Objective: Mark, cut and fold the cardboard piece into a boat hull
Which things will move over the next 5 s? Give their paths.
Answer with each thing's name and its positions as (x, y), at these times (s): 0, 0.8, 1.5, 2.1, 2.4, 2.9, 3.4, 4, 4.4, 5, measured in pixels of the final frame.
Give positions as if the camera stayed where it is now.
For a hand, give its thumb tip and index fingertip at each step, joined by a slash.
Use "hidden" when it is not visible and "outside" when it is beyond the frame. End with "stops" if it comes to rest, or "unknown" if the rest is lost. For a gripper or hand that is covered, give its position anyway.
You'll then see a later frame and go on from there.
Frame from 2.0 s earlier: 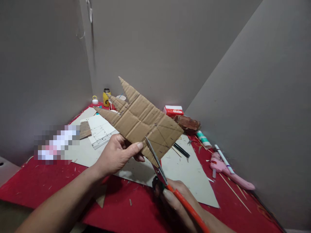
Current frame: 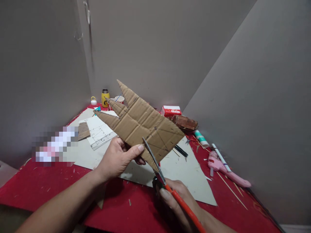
spiked brown cardboard piece: (141, 124) (126, 115) (153, 140) (131, 117) (120, 109) (133, 115) (137, 118) (137, 120) (137, 120) (139, 117)
large scissors with orange and green handles: (166, 184) (163, 185) (210, 162) (185, 162) (167, 175) (167, 180) stops
left hand: (148, 148)/(143, 156) (131, 132)/(131, 138) (151, 154)/(148, 157) (142, 141)/(140, 140) (131, 132)/(130, 132) (142, 143)/(137, 140) (145, 146)/(141, 144) (146, 147)/(140, 143) (146, 147)/(140, 142) (145, 146)/(140, 140)
right hand: (159, 188)/(164, 200) (159, 192)/(160, 196) (178, 164)/(176, 157) (178, 161)/(166, 166) (170, 186)/(156, 185) (169, 195)/(161, 194) (170, 192)/(162, 196) (166, 188)/(168, 198) (166, 188)/(173, 198) (164, 189)/(175, 200)

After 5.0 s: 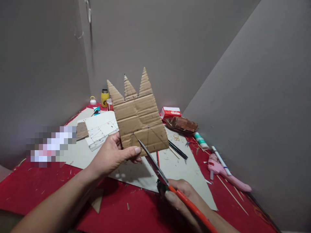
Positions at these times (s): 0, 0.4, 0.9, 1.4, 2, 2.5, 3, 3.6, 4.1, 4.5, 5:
spiked brown cardboard piece: (138, 118) (140, 119) (146, 128) (142, 123) (142, 124) (142, 124) (145, 126) (145, 127) (145, 128) (143, 128) (145, 131)
left hand: (144, 148)/(140, 142) (144, 148)/(140, 144) (142, 147)/(145, 143) (146, 151)/(143, 145) (146, 148)/(144, 140) (144, 145)/(144, 141) (147, 149)/(147, 143) (146, 149)/(146, 141) (148, 150)/(148, 143) (139, 142)/(139, 130) (142, 144)/(142, 136)
right hand: (164, 194)/(175, 205) (164, 193)/(169, 206) (165, 192)/(172, 211) (164, 188)/(170, 204) (166, 188)/(173, 202) (164, 188)/(168, 202) (163, 190)/(171, 204) (164, 191)/(167, 202) (165, 193)/(173, 205) (166, 194)/(169, 204) (167, 192)/(169, 202)

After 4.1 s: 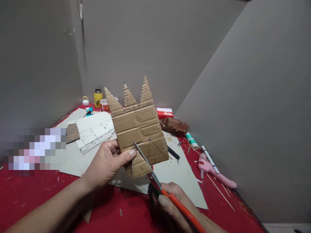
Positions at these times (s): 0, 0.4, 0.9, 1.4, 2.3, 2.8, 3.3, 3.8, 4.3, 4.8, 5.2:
spiked brown cardboard piece: (138, 130) (136, 131) (138, 133) (140, 133) (140, 135) (139, 134) (104, 113) (116, 118) (119, 120) (127, 127) (128, 129)
left hand: (141, 154)/(141, 145) (131, 145)/(132, 132) (135, 147)/(136, 138) (136, 148)/(136, 139) (139, 151)/(139, 144) (137, 150)/(138, 144) (113, 126)/(109, 116) (123, 134)/(120, 126) (123, 135)/(121, 126) (131, 143)/(125, 148) (132, 143)/(125, 146)
right hand: (158, 198)/(167, 209) (159, 199)/(162, 208) (160, 197)/(163, 206) (159, 195)/(168, 207) (157, 194)/(164, 205) (156, 195)/(161, 205) (163, 195)/(163, 203) (156, 193)/(160, 202) (156, 196)/(165, 207) (155, 192)/(163, 203) (154, 192)/(165, 203)

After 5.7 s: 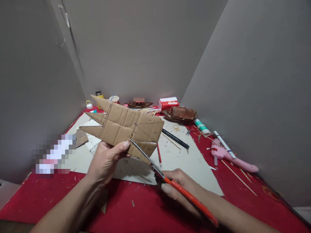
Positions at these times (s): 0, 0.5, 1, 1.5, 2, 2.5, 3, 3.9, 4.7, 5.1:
spiked brown cardboard piece: (125, 126) (125, 129) (126, 127) (127, 128) (128, 128) (114, 122) (135, 134) (146, 139) (125, 124) (123, 125)
large scissors with orange and green handles: (165, 179) (166, 181) (166, 183) (164, 181) (165, 182) (166, 172) (186, 157) (188, 158) (164, 181) (163, 180)
left hand: (131, 141)/(127, 138) (132, 143)/(131, 141) (131, 143)/(132, 140) (131, 143)/(132, 140) (132, 143)/(132, 136) (121, 138)/(117, 134) (143, 152)/(140, 151) (144, 151)/(144, 149) (120, 133)/(120, 127) (123, 134)/(120, 125)
right hand: (160, 185)/(170, 193) (162, 186)/(170, 196) (160, 189)/(170, 197) (159, 191)/(165, 194) (159, 189)/(168, 193) (158, 178)/(170, 179) (163, 166)/(165, 158) (163, 162)/(160, 156) (160, 192)/(171, 198) (157, 189)/(167, 194)

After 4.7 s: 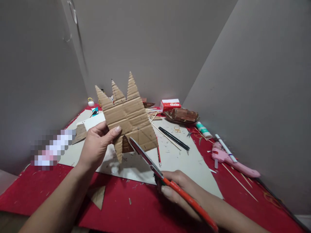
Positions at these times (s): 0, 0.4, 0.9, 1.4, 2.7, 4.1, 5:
spiked brown cardboard piece: (127, 119) (126, 119) (124, 119) (130, 126) (131, 122) (120, 116) (126, 121)
left hand: (122, 128)/(122, 122) (124, 129)/(122, 120) (125, 129)/(122, 122) (129, 132)/(127, 124) (126, 132)/(126, 124) (121, 127)/(117, 117) (129, 133)/(126, 126)
right hand: (159, 190)/(170, 196) (155, 187)/(165, 193) (154, 183)/(163, 191) (155, 182)/(166, 193) (161, 188)/(168, 195) (161, 189)/(171, 197) (159, 182)/(169, 194)

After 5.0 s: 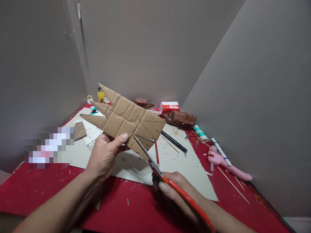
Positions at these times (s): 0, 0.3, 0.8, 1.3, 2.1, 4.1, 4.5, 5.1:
spiked brown cardboard piece: (127, 120) (129, 122) (130, 122) (129, 122) (130, 121) (145, 142) (151, 154) (160, 146)
large scissors with orange and green handles: (163, 178) (162, 178) (162, 179) (162, 178) (163, 178) (188, 156) (184, 156) (196, 151)
left hand: (131, 133)/(127, 126) (131, 134)/(128, 128) (131, 134)/(126, 137) (132, 135)/(125, 141) (132, 135)/(128, 129) (137, 147)/(137, 139) (147, 154)/(143, 152) (152, 166)/(158, 155)
right hand: (159, 183)/(168, 195) (158, 183)/(166, 195) (156, 184)/(166, 195) (154, 183)/(157, 190) (155, 185)/(160, 192) (181, 156)/(173, 167) (168, 162)/(160, 157) (176, 154)/(167, 148)

